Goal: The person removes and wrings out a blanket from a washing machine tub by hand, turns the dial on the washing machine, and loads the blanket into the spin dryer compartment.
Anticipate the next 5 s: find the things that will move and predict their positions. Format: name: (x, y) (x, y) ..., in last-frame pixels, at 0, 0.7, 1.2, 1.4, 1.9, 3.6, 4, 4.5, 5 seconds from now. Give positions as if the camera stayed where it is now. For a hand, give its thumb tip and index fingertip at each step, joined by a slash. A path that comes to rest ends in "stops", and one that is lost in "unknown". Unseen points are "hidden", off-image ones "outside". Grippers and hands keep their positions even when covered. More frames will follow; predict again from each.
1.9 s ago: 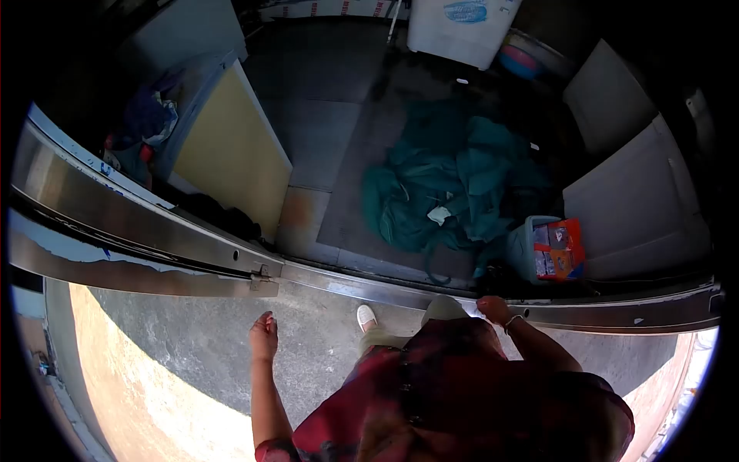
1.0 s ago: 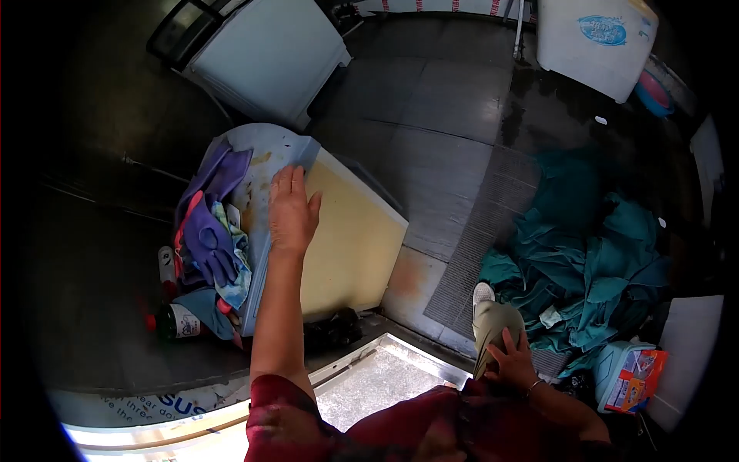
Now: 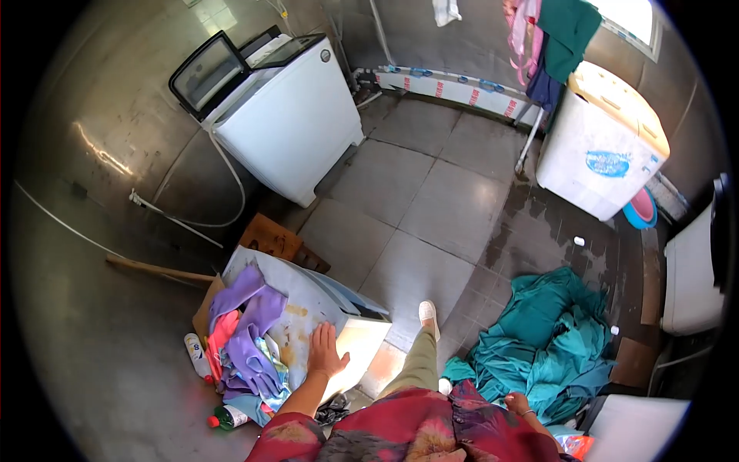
left hand: (346, 353)/(330, 328) (338, 337)/(332, 320) (326, 243)/(319, 240) (318, 232)/(315, 235) (267, 179)/(268, 182) (130, 195)/(132, 204) (129, 209)/(129, 215) (236, 192)/(238, 194) (278, 156)/(277, 160)
right hand: (504, 403)/(505, 403) (484, 236)/(481, 237) (425, 161)/(426, 166) (398, 145)/(397, 146) (377, 135)/(377, 137) (259, 93)/(262, 96) (259, 91)/(264, 94) (265, 99)/(273, 104) (365, 162)/(372, 166)

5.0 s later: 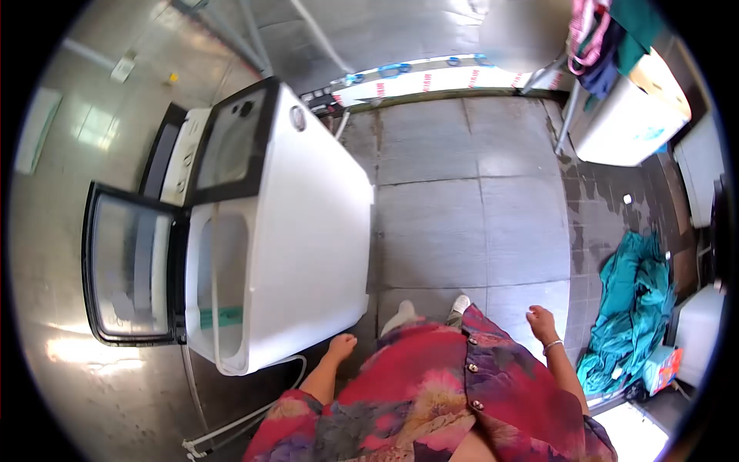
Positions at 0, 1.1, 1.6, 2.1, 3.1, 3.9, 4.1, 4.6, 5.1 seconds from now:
left hand: (356, 338)/(355, 340) (634, 170)/(631, 167) (662, 182)/(659, 182) (701, 179)/(700, 177) unknown
right hand: (527, 314)/(529, 309) (604, 327)/(599, 330) (700, 276)/(698, 276) (702, 274)/(701, 276) unknown

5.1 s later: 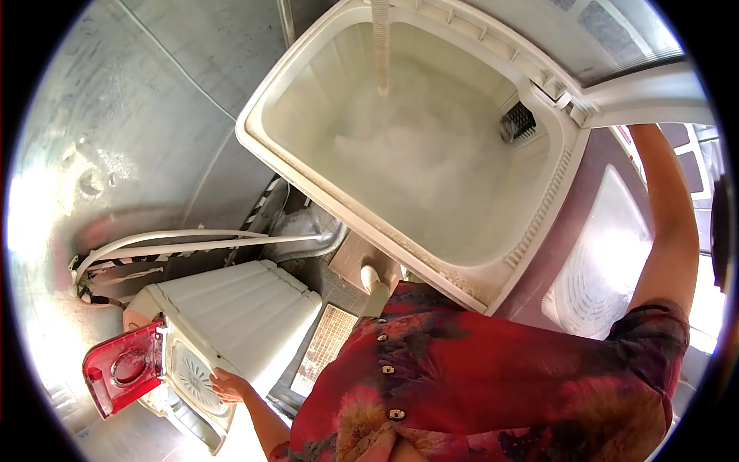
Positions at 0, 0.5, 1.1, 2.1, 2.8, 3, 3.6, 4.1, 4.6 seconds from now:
right hand: (597, 89)/(599, 85) (602, 103)/(604, 97) (571, 214)/(572, 208) (491, 295)/(495, 277) (492, 293)/(493, 278) (492, 293)/(493, 277) (492, 290)/(492, 275) (460, 255)/(464, 244) (448, 282)/(450, 263)

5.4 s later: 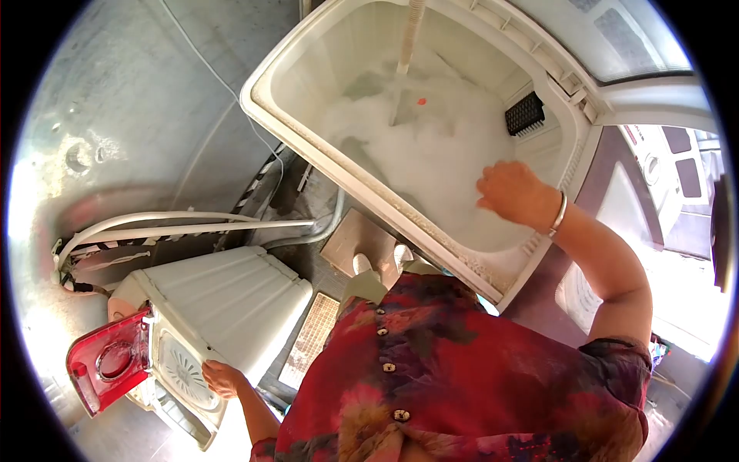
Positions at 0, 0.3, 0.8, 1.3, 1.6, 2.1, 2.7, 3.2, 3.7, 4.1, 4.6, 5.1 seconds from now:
white washer dial with red ring: hidden hidden hidden hidden hidden (132, 407) (132, 407) (130, 388) (128, 375) stops
right hand: (484, 205)/(488, 195) (497, 184)/(494, 172) (490, 183)/(486, 171) (489, 175)/(474, 159) (485, 148)/(471, 132) (324, 306)/(318, 290) (190, 410)/(183, 411) (131, 387)/(130, 387) (131, 377)/(125, 376) (130, 383)/(126, 373) (188, 420)/(182, 416) (277, 405)/(285, 404)

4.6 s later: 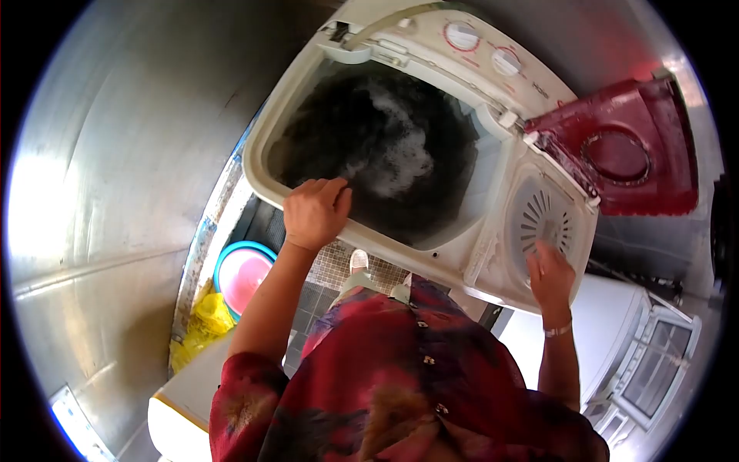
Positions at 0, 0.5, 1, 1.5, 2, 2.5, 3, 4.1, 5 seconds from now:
white wet blanket: hidden hidden hidden hidden hidden hidden (590, 325) (611, 362) (662, 353)
left hand: (346, 192)/(344, 187) (444, 259)/(455, 251) (542, 314)/(550, 311) (571, 320)/(576, 317) (577, 315)/(580, 313) (573, 312)/(575, 312) (574, 305)/(576, 307) (602, 367)/(610, 375) (657, 356)/(658, 353)
right hand: (533, 255)/(540, 243) (517, 345)/(514, 349) (498, 372)/(499, 373) (527, 394)/(523, 394) (599, 402)/(599, 402) (595, 361)/(595, 363) (579, 338)/(580, 339) (604, 385)/(603, 386) (667, 356)/(670, 352)

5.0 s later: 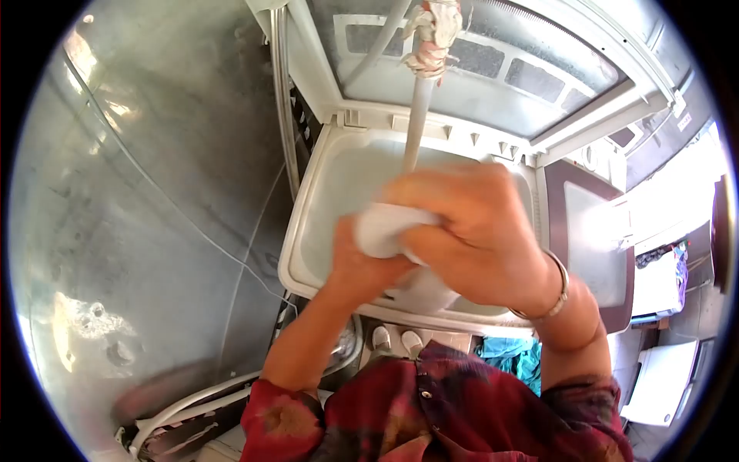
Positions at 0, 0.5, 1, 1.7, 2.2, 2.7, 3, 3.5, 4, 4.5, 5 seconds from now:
white wet blanket: (404, 254) (313, 247) (318, 260) (321, 265) (330, 250) (311, 251) (308, 237) (312, 234) (311, 236) (281, 221) (268, 208)
white valve on taped pipe: hidden hidden hidden hidden hidden hidden hidden hidden hidden (274, 35) (290, 16)
left hand: (423, 245)/(411, 214) (239, 256)/(241, 246) (260, 241)/(258, 233) (248, 243)/(243, 234) (301, 222)/(266, 215) (292, 225)/(269, 214) (293, 213)/(277, 200) (302, 199)/(285, 185) (301, 200)/(285, 184) (305, 207)/(279, 185) (300, 206)/(276, 183)
right hand: (414, 228)/(387, 211) (220, 259)/(219, 258) (269, 244)/(250, 207) (277, 255)/(273, 244) (363, 231)/(356, 225) (316, 279)/(300, 225) (314, 270)/(303, 214) (373, 228)/(375, 219) (301, 194)/(300, 171) (247, 65)/(264, 58) (277, 27)/(285, 21)

